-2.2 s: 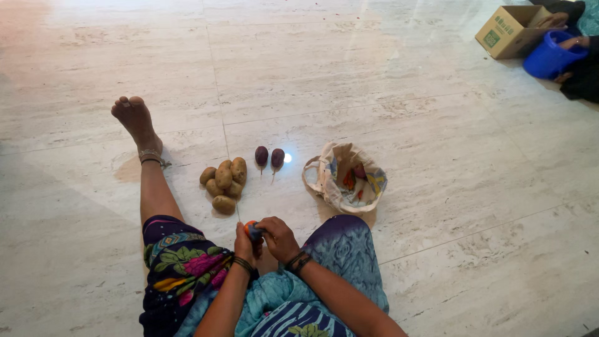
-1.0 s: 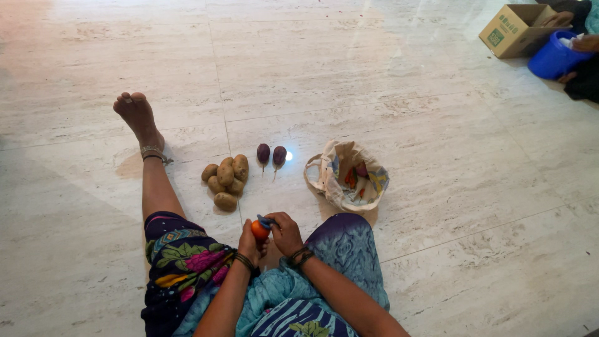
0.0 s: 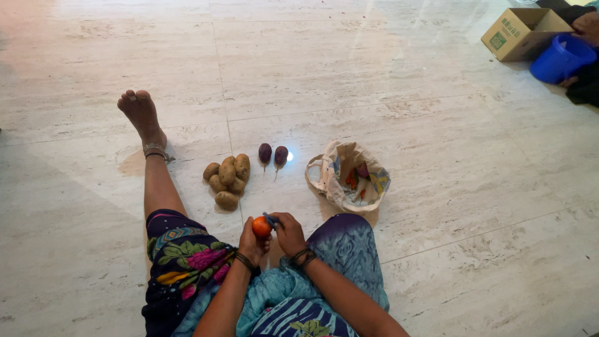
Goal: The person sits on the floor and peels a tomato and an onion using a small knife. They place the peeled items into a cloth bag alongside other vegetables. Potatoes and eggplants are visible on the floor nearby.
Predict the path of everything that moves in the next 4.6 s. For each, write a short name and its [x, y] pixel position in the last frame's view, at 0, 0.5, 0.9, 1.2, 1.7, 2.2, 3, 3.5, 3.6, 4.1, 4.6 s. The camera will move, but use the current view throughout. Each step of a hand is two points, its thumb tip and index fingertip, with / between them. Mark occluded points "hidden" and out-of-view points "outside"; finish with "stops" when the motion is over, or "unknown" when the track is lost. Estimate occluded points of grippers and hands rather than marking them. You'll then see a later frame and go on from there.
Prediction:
red tomato: [261, 227] [263, 231] [266, 239] [262, 236] [261, 233] [260, 232] [260, 227] [261, 224] [262, 223] [258, 215] [264, 220]
small blue cloth: [271, 220] [288, 204] [271, 217] [276, 211] [270, 215] [263, 214] [258, 218] [260, 213] [267, 213] [270, 222] [277, 221]
left hand: [249, 217]/[269, 227] [255, 212]/[266, 218] [270, 219]/[272, 222] [255, 213]/[266, 219] [259, 214]/[265, 215] [252, 212]/[263, 215] [255, 215]/[263, 217] [257, 217]/[262, 214] [258, 219]/[262, 217] [254, 215]/[257, 211] [260, 220]/[260, 213]
right hand: [277, 226]/[272, 216] [294, 205]/[291, 198] [280, 209]/[277, 207] [283, 209]/[279, 206] [278, 215]/[278, 206] [266, 225]/[262, 217] [270, 228]/[261, 219] [272, 224]/[262, 213] [276, 220]/[268, 209] [274, 223]/[269, 214] [279, 223]/[274, 218]

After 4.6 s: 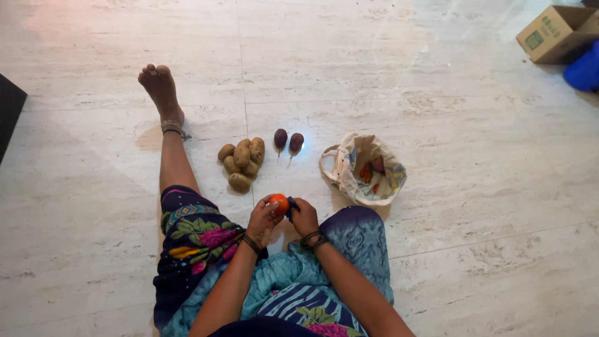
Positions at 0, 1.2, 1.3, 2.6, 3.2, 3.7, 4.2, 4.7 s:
small blue cloth: [291, 206] [282, 197] [286, 197] [277, 201] [277, 202] [284, 197] [288, 198] [290, 200]
left hand: [274, 203]/[275, 196] [274, 199]/[272, 198] [274, 199]/[273, 197] [279, 209]/[272, 197] [283, 212]/[274, 203] [276, 203]/[271, 194] stops

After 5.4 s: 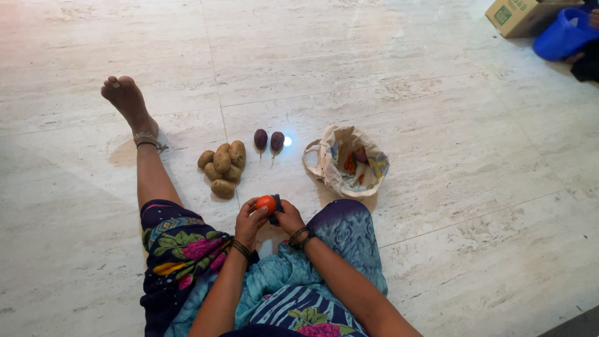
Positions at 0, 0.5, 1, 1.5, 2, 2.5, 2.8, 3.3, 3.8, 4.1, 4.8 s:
red tomato: [266, 205] [264, 204] [266, 207] [264, 212] [263, 213] [267, 215] [256, 211] stops
left hand: [264, 208]/[260, 199] [257, 205]/[258, 200] [257, 206]/[259, 206] [256, 208]/[260, 206] [256, 206]/[260, 205] [267, 212]/[270, 207] [252, 206]/[253, 204] [254, 205]/[257, 204] [253, 206]/[252, 206] [254, 203]/[260, 207] [251, 204]/[254, 203]

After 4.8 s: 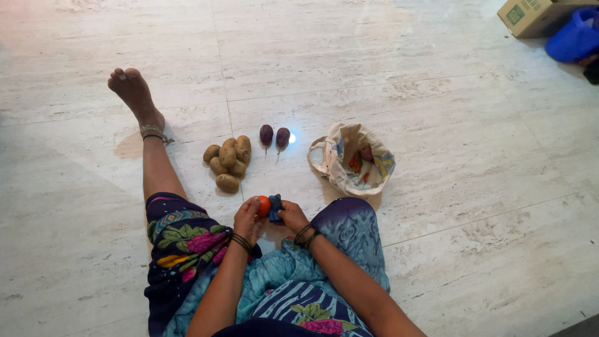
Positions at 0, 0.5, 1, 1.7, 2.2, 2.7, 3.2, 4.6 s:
red tomato: [261, 206] [263, 205] [261, 209] [260, 209] [258, 209] [256, 207] [265, 206] [258, 179]
small blue cloth: [275, 208] [277, 207] [271, 202] [270, 204] [268, 202] [268, 202] [273, 202] [295, 204]
left hand: [256, 199]/[259, 199] [260, 200]/[261, 198] [261, 201]/[260, 199] [248, 196]/[265, 206] [242, 199]/[260, 206] [242, 200]/[256, 203] [255, 198]/[259, 199] [269, 177]/[253, 170]
right hand: [278, 212]/[270, 205] [279, 210]/[272, 205] [281, 212]/[271, 195] [280, 212]/[269, 196] [277, 212]/[269, 197] [278, 212]/[268, 197] [278, 211]/[273, 197] [310, 211]/[295, 195]

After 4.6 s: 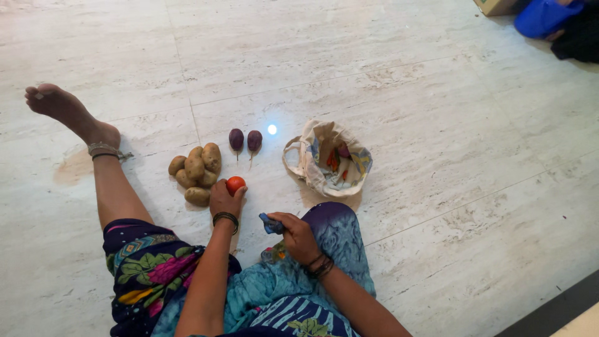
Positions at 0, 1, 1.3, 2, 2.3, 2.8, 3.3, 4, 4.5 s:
small blue cloth: [271, 224] [339, 161] [327, 167] [292, 186] [253, 216] [247, 232] [246, 235] [252, 232] [252, 231]
purple onion: [343, 150] [343, 150] [329, 160] [280, 194] [247, 224] hidden hidden [250, 237] [250, 235]
left hand: [245, 188]/[226, 182] [285, 231]/[282, 224] [264, 254]/[262, 247] [250, 216]/[259, 206] [245, 220]/[249, 214] [237, 222]/[249, 236] [236, 223]/[247, 232] stops
right hand: [288, 229]/[271, 214] [342, 163]/[340, 157] [341, 147]/[343, 147] [288, 195]/[285, 186] [255, 221]/[252, 211] [254, 238]/[245, 224] [255, 238]/[244, 225] [262, 232]/[246, 223] [262, 232]/[246, 221]

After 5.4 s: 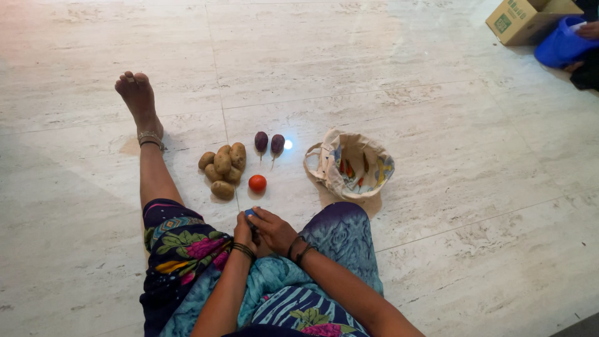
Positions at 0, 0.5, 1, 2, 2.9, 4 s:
small blue cloth: [250, 214] [255, 216] [274, 211] [263, 217] [257, 219] [256, 215]
left hand: [240, 211]/[253, 220] [247, 209]/[260, 222] [251, 204]/[265, 221] [251, 207]/[262, 218] [244, 206]/[258, 218] [243, 205]/[257, 214]
right hand: [262, 229]/[251, 216] [269, 222]/[257, 212] [277, 213]/[275, 205] [267, 220]/[264, 213] stops

